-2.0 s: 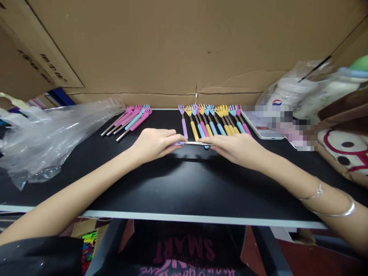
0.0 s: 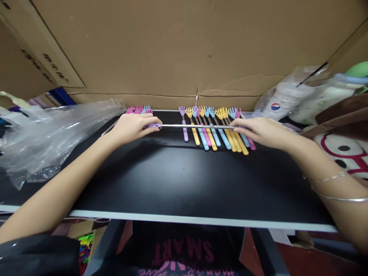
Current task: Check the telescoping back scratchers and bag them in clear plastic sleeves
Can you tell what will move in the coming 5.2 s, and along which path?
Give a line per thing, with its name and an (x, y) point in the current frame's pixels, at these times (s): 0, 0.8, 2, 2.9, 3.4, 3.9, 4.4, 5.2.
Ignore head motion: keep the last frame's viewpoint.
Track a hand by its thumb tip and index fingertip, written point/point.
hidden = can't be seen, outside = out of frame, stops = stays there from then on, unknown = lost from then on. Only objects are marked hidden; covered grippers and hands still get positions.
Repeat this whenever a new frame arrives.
purple telescoping back scratcher: (198, 126) (200, 145) (200, 149) (189, 163) (179, 155) (176, 155) (174, 141) (173, 128)
left hand: (161, 129)/(159, 127) (183, 146)/(183, 142) (185, 150)/(184, 147) (171, 144)/(175, 142) (167, 134)/(170, 123) (167, 131)/(172, 130) (155, 124)/(158, 117) (138, 120)/(140, 119)
right hand: (231, 130)/(229, 132) (210, 147)/(211, 147) (207, 151)/(207, 149) (214, 200)/(195, 176) (197, 191)/(183, 167) (190, 189)/(181, 164) (182, 169)/(177, 151) (176, 148)/(175, 133)

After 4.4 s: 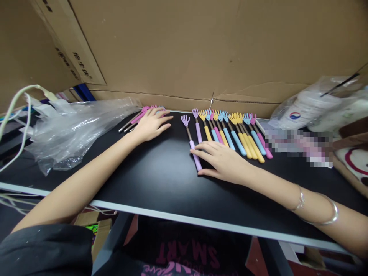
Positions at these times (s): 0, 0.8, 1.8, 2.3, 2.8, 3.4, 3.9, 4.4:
purple telescoping back scratcher: (192, 143) (190, 131) (193, 129) stops
pink back scratcher claw with metal rod: (151, 125) (151, 125) (154, 122) (168, 116) (231, 142) (231, 138) (226, 133) (201, 122)
pink handle grip: (155, 122) (155, 122) (159, 120) (169, 116) (215, 144) (225, 145) (235, 139) (246, 147)
left hand: (170, 125)/(173, 118) (154, 120)/(155, 119) (156, 124)/(149, 122) (166, 121)/(162, 120) (211, 149)/(208, 147) (215, 148)/(221, 143) (213, 143)/(216, 133) (202, 119)/(196, 124)
right hand: (196, 172)/(191, 153) (190, 151)/(189, 135) (216, 160)/(214, 160) (221, 153)/(217, 153) (215, 156)/(210, 156) (223, 148)/(221, 146) (240, 133)/(237, 137) (239, 142)/(241, 139)

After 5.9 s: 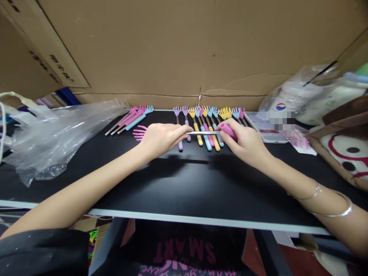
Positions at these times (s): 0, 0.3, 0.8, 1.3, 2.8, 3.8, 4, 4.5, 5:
pink back scratcher claw with metal rod: (179, 133) (179, 133) (180, 135) (181, 141) (182, 140) (180, 138) (178, 133) stops
pink handle grip: (229, 132) (228, 136) (226, 138) (226, 138) (225, 143) (230, 135) (232, 131) (231, 129) (227, 137)
left hand: (189, 135)/(186, 132) (187, 133)/(184, 131) (187, 136)/(184, 134) (189, 139)/(190, 146) (187, 141)/(189, 138) (179, 141)/(175, 140) (175, 136)/(172, 137) (175, 129)/(172, 128) (178, 131)/(176, 128)
right hand: (219, 132)/(218, 133) (219, 134)/(222, 137) (215, 137)/(220, 141) (215, 136)/(217, 140) (212, 141)/(218, 145) (220, 135)/(223, 133) (218, 132)/(228, 129) (221, 131)/(225, 131) (216, 138)/(219, 138)

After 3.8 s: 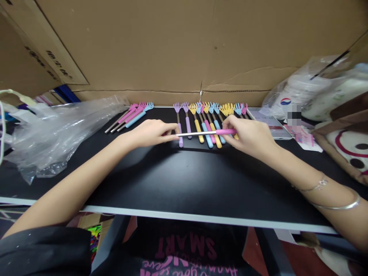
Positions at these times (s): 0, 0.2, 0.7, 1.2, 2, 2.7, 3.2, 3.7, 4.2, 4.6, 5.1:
pink back scratcher claw with metal rod: (181, 135) (178, 130) (178, 125) (178, 127) (182, 135) (182, 133) (183, 131) (184, 134) stops
pink handle grip: (232, 132) (235, 128) (233, 125) (229, 133) (229, 133) (230, 132) (229, 135) (226, 139) (228, 135) (229, 135) (227, 138)
left hand: (179, 138)/(176, 137) (176, 133)/(173, 134) (176, 126)/(173, 125) (179, 128)/(176, 125) (180, 139)/(183, 136) (182, 136)/(183, 133) (181, 131)/(182, 129) (180, 131)/(183, 129) (183, 136)/(185, 132) (185, 139)/(187, 136) (185, 137)/(185, 133)
right hand: (221, 132)/(225, 129) (220, 129)/(230, 125) (223, 128)/(227, 127) (218, 135)/(221, 134) (217, 134)/(223, 132) (219, 131)/(221, 129) (216, 135)/(217, 135) (213, 140)/(216, 142) (216, 136)/(226, 137) (217, 134)/(229, 137) (213, 140)/(222, 139)

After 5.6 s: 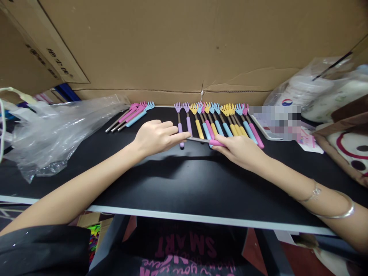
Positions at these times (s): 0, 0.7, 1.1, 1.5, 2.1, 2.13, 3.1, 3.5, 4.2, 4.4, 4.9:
pink back scratcher claw with metal rod: (188, 138) (190, 141) (190, 142) (184, 137) (181, 130) (181, 130) (181, 133) (181, 133) (185, 137) (185, 135) (183, 133)
pink handle grip: (225, 145) (228, 141) (227, 141) (226, 138) (228, 130) (228, 130) (227, 136) (228, 136) (231, 134) stops
left hand: (187, 138)/(188, 135) (189, 142)/(190, 139) (189, 144)/(190, 141) (183, 140)/(178, 140) (177, 131)/(172, 130) (177, 131)/(172, 130) (181, 133)/(171, 132) (180, 134)/(171, 133) (182, 139)/(175, 144) (182, 136)/(173, 141) (182, 134)/(173, 135)
right hand: (212, 146)/(217, 145) (214, 142)/(223, 142) (214, 139)/(224, 140) (214, 138)/(225, 137) (223, 132)/(229, 131) (223, 132)/(229, 132) (218, 137)/(225, 142) (219, 139)/(226, 137) (219, 137)/(230, 132) (219, 135)/(230, 133) (220, 137)/(225, 134)

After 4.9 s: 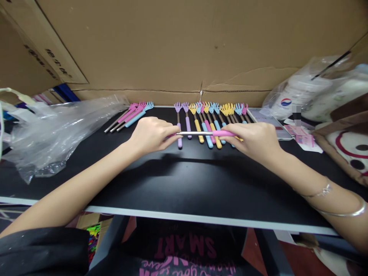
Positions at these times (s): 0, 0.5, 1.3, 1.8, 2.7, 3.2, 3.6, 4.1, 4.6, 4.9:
pink handle grip: (229, 133) (228, 140) (226, 139) (226, 139) (225, 141) (225, 143) (225, 142) (224, 142) (224, 138) (222, 132)
left hand: (181, 134)/(172, 135) (182, 137)/(172, 137) (183, 141)/(169, 143) (183, 142)/(169, 144) (183, 139)/(170, 140) (184, 141)/(171, 142) (183, 139)/(173, 139) (184, 139)/(175, 138) (184, 137)/(175, 134) (179, 131)/(172, 130)
right hand: (219, 137)/(224, 134) (217, 142)/(216, 142) (213, 141)/(227, 140) (213, 141)/(227, 141) (213, 143)/(216, 144) (213, 144)/(213, 146) (211, 144)/(215, 145) (211, 144)/(215, 144) (214, 141)/(222, 139) (219, 135)/(226, 134)

